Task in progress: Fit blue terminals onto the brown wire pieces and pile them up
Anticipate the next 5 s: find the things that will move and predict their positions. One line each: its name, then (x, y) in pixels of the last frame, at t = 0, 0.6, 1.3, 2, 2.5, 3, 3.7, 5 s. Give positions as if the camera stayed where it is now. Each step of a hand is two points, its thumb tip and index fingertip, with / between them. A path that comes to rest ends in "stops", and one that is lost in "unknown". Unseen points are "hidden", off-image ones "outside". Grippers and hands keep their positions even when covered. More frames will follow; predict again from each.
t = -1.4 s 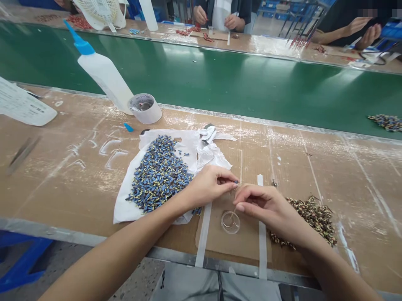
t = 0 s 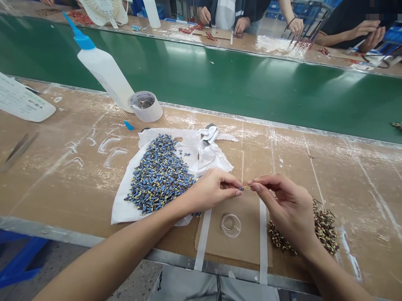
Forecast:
blue terminal: (241, 189) (242, 189) (237, 184) (238, 180) (239, 180) (241, 183) (241, 181) (238, 192)
brown wire piece: hidden hidden hidden (268, 183) (247, 178) (245, 179) (246, 179) (241, 190)
thin wooden toothpick: (249, 185) (249, 186) (253, 185) (230, 219) stops
left hand: (242, 194)/(247, 192) (241, 194)/(247, 194) (238, 187)/(241, 186) (237, 183)/(243, 180) (237, 181)/(243, 180) (240, 184)/(240, 189) (240, 182)/(240, 187) (233, 189)/(231, 199)
right hand: (254, 189)/(254, 185) (254, 190)/(253, 189) (267, 192)/(257, 186) (271, 185)/(271, 187) (250, 181)/(247, 179) (249, 180)/(245, 177) (249, 183)/(247, 179) (243, 191)/(245, 198)

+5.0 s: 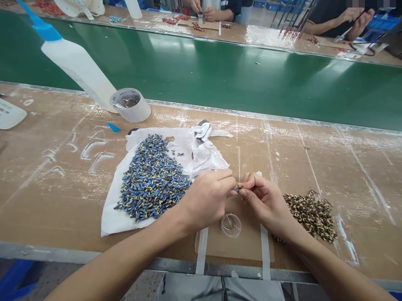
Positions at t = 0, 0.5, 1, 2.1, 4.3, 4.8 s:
blue terminal: (236, 191) (238, 183) (240, 181) (237, 189) hidden hidden
brown wire piece: (239, 188) (243, 182) (245, 180) (240, 188) hidden hidden
left hand: (231, 188)/(229, 199) (236, 185)/(238, 184) (237, 182)/(239, 187) (224, 187)/(230, 196) outside (203, 177)/(203, 181)
right hand: (241, 189)/(244, 196) (246, 183)/(245, 186) (247, 182)/(245, 180) (242, 189)/(246, 197) unknown

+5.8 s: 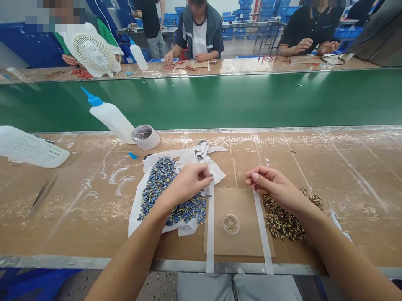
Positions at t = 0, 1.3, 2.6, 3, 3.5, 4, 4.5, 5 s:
blue terminal: (211, 176) (231, 187) (235, 192) (234, 191) (235, 192) (234, 189) stops
thin wooden toothpick: (230, 222) (233, 216) (241, 185) (240, 187) (240, 188) (228, 217) stops
pile of brown wire pieces: (291, 216) (291, 216) (291, 216) (291, 216) (291, 216) (291, 216) (287, 211) (275, 196)
left hand: (211, 180)/(208, 183) (229, 188)/(232, 190) (236, 195)/(237, 195) (235, 195)/(237, 196) (234, 195)/(237, 195) (234, 192)/(236, 193) stops
right hand: (252, 174)/(247, 179) (232, 215)/(236, 219) (247, 184)/(246, 182) (245, 187)/(244, 185) (249, 194)/(247, 194) (262, 198)/(254, 180) (280, 229)/(307, 194) (278, 202)/(285, 170)

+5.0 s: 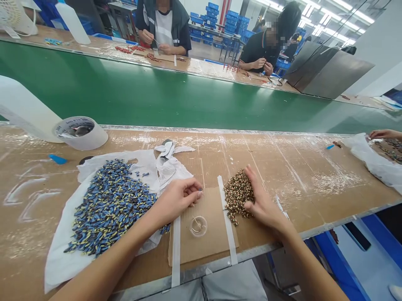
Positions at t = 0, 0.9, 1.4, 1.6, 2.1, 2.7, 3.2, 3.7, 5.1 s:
blue terminal: (202, 192) (201, 193) (196, 187) (197, 186) (198, 184) (200, 184) (198, 180) (197, 181) (197, 193)
brown wire piece: hidden (238, 166) (222, 161) (215, 167) (210, 172) (204, 179) (204, 177) (201, 177) (198, 188)
left hand: (202, 195)/(203, 195) (201, 195)/(202, 195) (198, 189)/(199, 189) (198, 187)/(200, 186) (199, 187)/(201, 185) (201, 188)/(202, 184) (197, 185)/(200, 183) (196, 184)/(198, 185) (191, 193)/(193, 199)
right hand: (242, 199)/(246, 170) (242, 167)/(237, 167) (223, 161)/(220, 160) (217, 168)/(214, 166) (207, 179)/(200, 179) (207, 179)/(203, 177) (206, 179)/(206, 179) (203, 181)/(203, 179) (198, 194)/(201, 195)

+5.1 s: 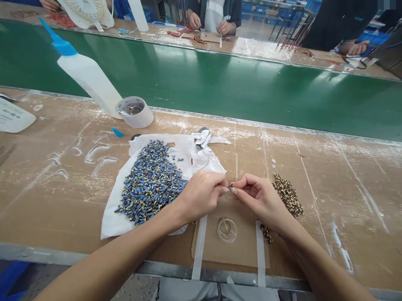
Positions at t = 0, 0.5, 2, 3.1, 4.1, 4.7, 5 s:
blue terminal: (229, 189) (234, 179) (231, 188) (231, 185) (233, 178) (229, 183) (230, 187)
brown wire piece: (232, 185) (240, 176) (234, 186) (235, 183) (237, 177) (233, 181) (232, 184)
left hand: (222, 187)/(224, 195) (231, 184)/(238, 177) (220, 190)/(222, 197) (226, 190)/(230, 201) (226, 182)/(224, 192) (225, 187)/(227, 195) (221, 191)/(224, 197)
right hand: (232, 191)/(234, 194) (241, 182)/(241, 182) (234, 189)/(240, 196) (235, 186)/(237, 193) (239, 177)/(237, 181) (233, 181)/(237, 190) (233, 184)/(236, 192)

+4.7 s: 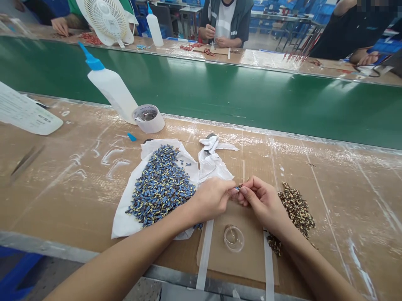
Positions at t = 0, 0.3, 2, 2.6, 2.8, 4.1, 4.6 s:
blue terminal: (237, 189) (237, 193) hidden (336, 165) (332, 165) (290, 161) (290, 161)
brown wire piece: (241, 186) (239, 189) hidden (341, 167) (337, 167) (295, 163) (295, 163)
blue terminal: hidden hidden hidden (195, 144) (201, 148) (233, 196) (234, 195)
left hand: (232, 193)/(234, 201) (228, 197)/(230, 203) (186, 163)/(186, 164) (193, 150)/(197, 144) (201, 152)/(202, 152) (236, 199)/(229, 199) (235, 198)/(232, 199)

